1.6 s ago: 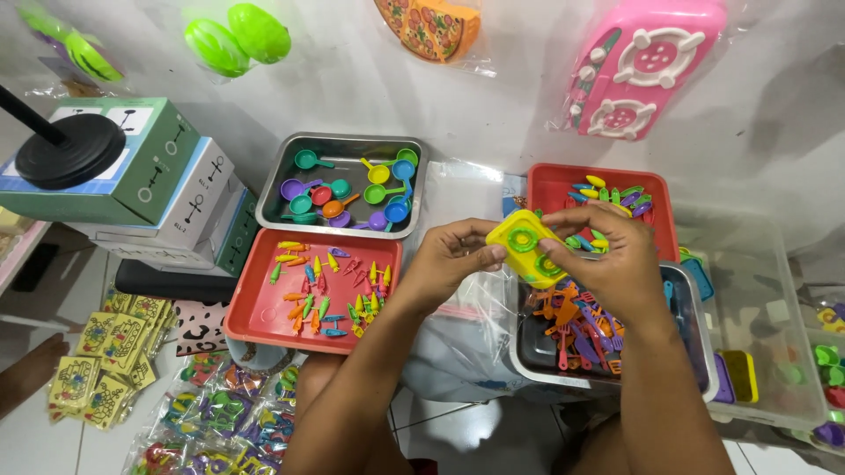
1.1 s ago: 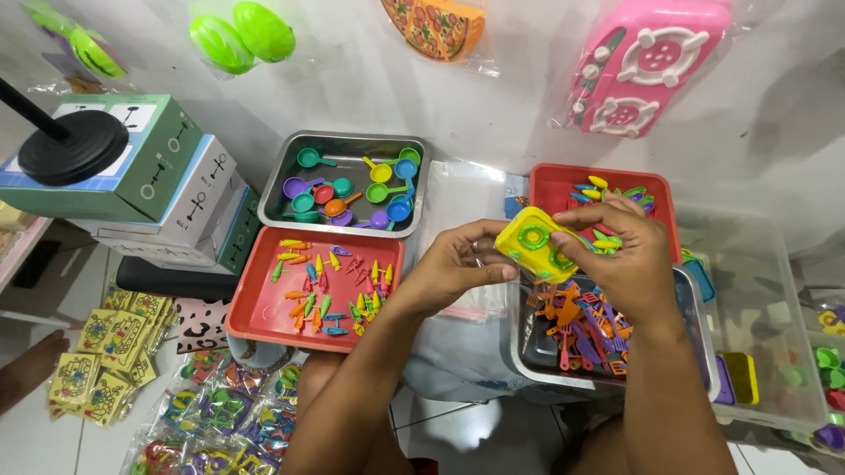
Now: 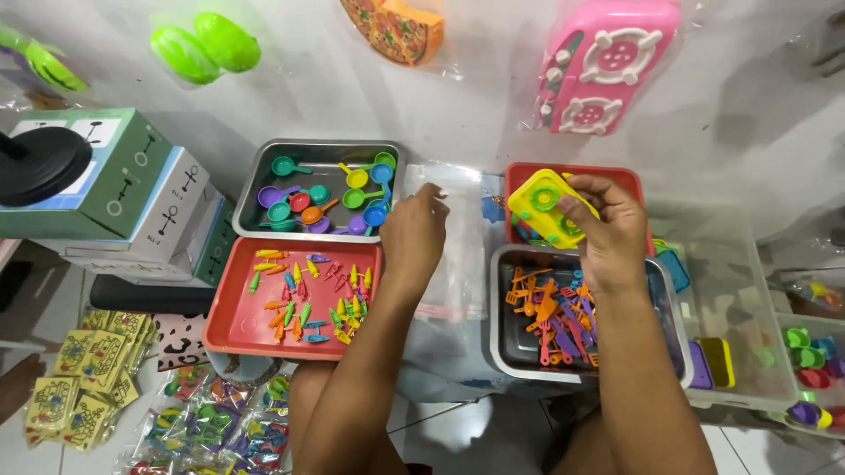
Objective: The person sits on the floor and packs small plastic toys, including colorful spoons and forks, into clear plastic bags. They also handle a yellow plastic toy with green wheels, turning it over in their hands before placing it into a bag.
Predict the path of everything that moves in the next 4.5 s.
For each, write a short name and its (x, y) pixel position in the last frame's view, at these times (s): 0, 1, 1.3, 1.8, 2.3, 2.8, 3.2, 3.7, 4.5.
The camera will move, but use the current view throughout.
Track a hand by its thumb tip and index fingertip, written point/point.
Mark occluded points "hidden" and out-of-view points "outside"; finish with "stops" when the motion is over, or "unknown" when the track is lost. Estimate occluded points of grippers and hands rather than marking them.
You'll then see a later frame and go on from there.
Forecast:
yellow toy stove with green burners: (552, 208) (509, 241) (513, 246) (513, 240) (515, 240) (517, 280) (518, 246) (514, 249) (505, 260)
left hand: (444, 214)/(445, 201) (498, 241)/(501, 234) (497, 242)/(506, 241) (496, 240)/(502, 234) (489, 238)/(494, 239) (477, 288)/(487, 269) (473, 261)/(486, 255) (472, 259)/(485, 255) (473, 265)/(477, 271)
right hand: (565, 199)/(575, 181) (501, 240)/(503, 225) (500, 243)/(503, 232) (513, 241)/(516, 214) (500, 256)/(514, 236) (487, 290)/(513, 268) (498, 269)/(559, 232) (489, 267)/(505, 258) (486, 280)/(501, 278)

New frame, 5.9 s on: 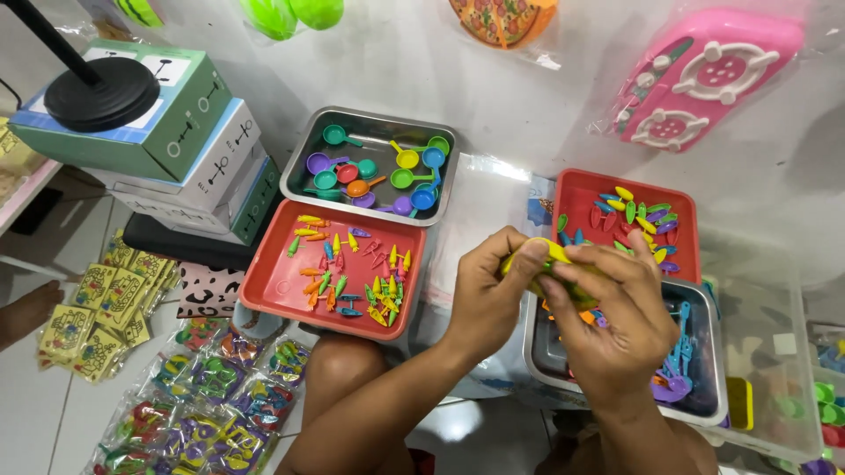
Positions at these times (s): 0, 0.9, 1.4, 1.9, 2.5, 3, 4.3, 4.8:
yellow toy stove with green burners: (549, 265) (571, 258) (565, 259) (567, 258) (563, 268) (561, 269) (580, 262) (584, 266)
left hand: (540, 251)/(539, 268) (543, 248)/(548, 246) (534, 248)/(545, 240) (535, 258)/(544, 239) (557, 276)/(553, 254) (571, 277)/(565, 256) (555, 275)/(547, 255) (562, 287)/(553, 266)
right hand: (542, 280)/(558, 273) (569, 252)/(587, 233) (577, 267)/(581, 239) (579, 263)/(577, 241) (576, 268)/(570, 251) (588, 272)/(581, 252) (576, 275)/(592, 242) (581, 278)/(604, 253)

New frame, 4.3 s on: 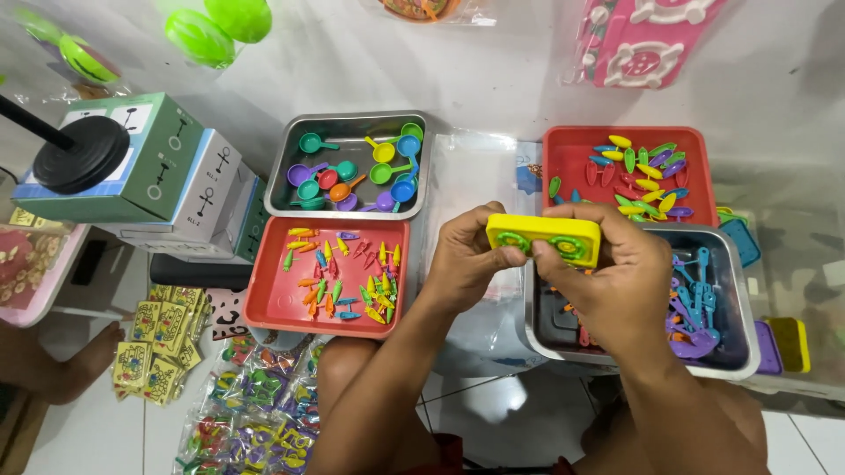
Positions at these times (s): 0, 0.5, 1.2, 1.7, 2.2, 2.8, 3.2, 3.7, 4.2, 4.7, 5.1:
left hand: (520, 258)/(510, 239) (531, 268)/(519, 249) (524, 249)/(512, 231) (531, 255)/(520, 231) (530, 253)/(517, 237) (529, 263)/(509, 248) (530, 274)/(519, 252) (516, 259)/(510, 236) (526, 262)/(525, 243) (531, 247)/(529, 232) (532, 240)/(526, 230)
right hand: (539, 255)/(550, 218) (542, 258)/(562, 229) (547, 254)/(556, 218) (543, 254)/(555, 226) (544, 244)/(557, 222) (491, 379)/(553, 365) (476, 392)/(553, 366) (548, 261)/(572, 211) (536, 250)/(563, 232) (549, 237)/(551, 222) (549, 234)/(548, 215)

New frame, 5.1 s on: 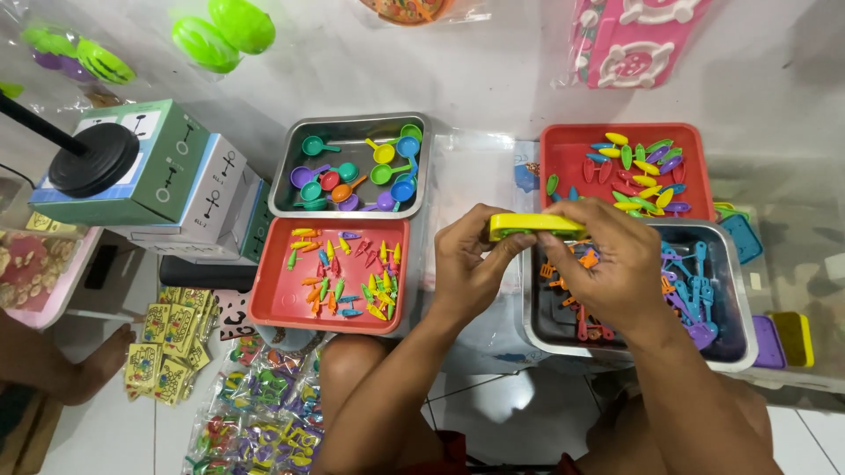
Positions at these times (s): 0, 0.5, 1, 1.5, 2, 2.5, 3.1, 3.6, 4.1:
yellow toy stove with green burners: (536, 227) (537, 223) (541, 219) (542, 233) (546, 236) (546, 237) (552, 228) (555, 245) (561, 250)
left hand: (529, 236)/(523, 226) (533, 229)/(525, 217) (502, 218)/(502, 203) (521, 230)/(517, 209) (509, 218)/(514, 201) (506, 216)/(520, 203) (514, 222)/(518, 194) (521, 258)/(525, 229) (523, 260)/(528, 232)
right hand: (545, 229)/(543, 211) (543, 224)/(546, 211) (543, 225)/(546, 204) (528, 234)/(535, 217) (556, 221)/(548, 205) (577, 216)/(553, 211) (569, 224)/(562, 216) (547, 252)/(572, 241) (547, 259)/(580, 257)

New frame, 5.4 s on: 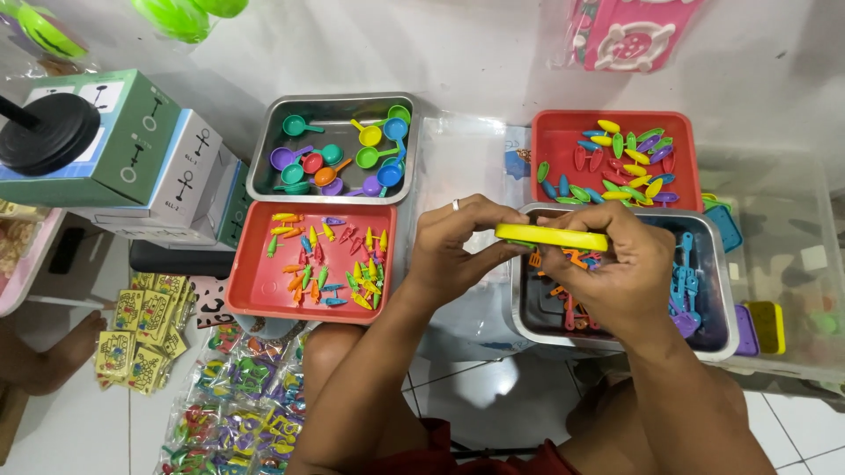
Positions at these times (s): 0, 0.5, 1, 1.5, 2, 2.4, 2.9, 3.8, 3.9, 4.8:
yellow toy stove with green burners: (551, 239) (550, 242) (547, 244) (547, 244) (543, 235) (541, 223) (541, 224) (549, 239) (546, 236) (538, 224)
left hand: (525, 244)/(523, 218) (523, 248)/(523, 221) (520, 254)/(523, 227) (526, 248)/(530, 228) (528, 239)/(530, 219) (522, 231)/(520, 207) (516, 238)/(511, 210) (521, 243)/(519, 219) (519, 241)/(519, 216) (519, 223)/(513, 203)
right hand: (533, 245)/(565, 240) (537, 245)/(554, 237) (535, 246)/(548, 227) (537, 243)/(542, 229) (551, 237)/(542, 226) (545, 223)/(537, 206) (559, 238)/(567, 205) (536, 243)/(552, 223) (536, 240)/(551, 221) (538, 222)/(544, 210)

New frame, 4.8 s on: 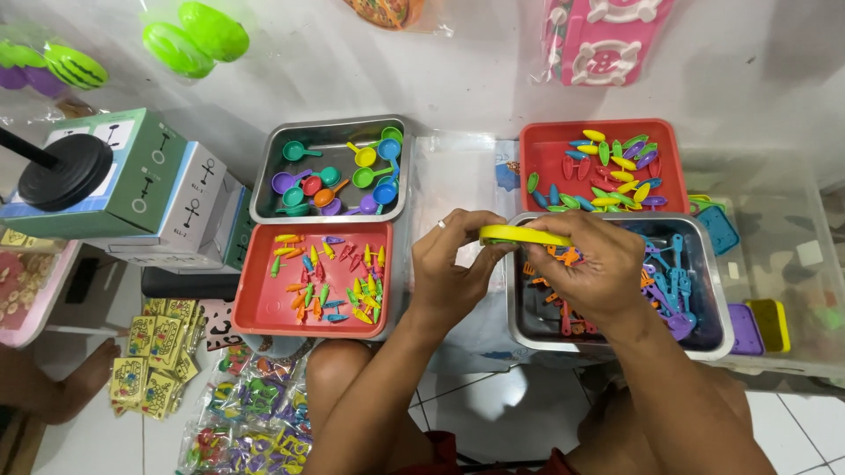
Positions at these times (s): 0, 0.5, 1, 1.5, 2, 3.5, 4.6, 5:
yellow toy stove with green burners: (526, 237) (526, 241) (519, 237) (519, 230) (515, 223) (533, 223) (535, 253) (531, 257)
left hand: (508, 237)/(500, 219) (507, 240)/(506, 224) (507, 238)/(499, 220) (508, 232)/(497, 212) (504, 234)/(490, 205) (511, 227)/(517, 220) (515, 268)/(515, 243) (502, 261)/(507, 246)
right hand: (525, 236)/(530, 224) (526, 237)/(536, 229) (520, 234)/(525, 224) (526, 232)/(527, 216) (522, 228)/(529, 192) (517, 226)/(528, 199) (522, 266)/(538, 241) (513, 268)/(529, 248)

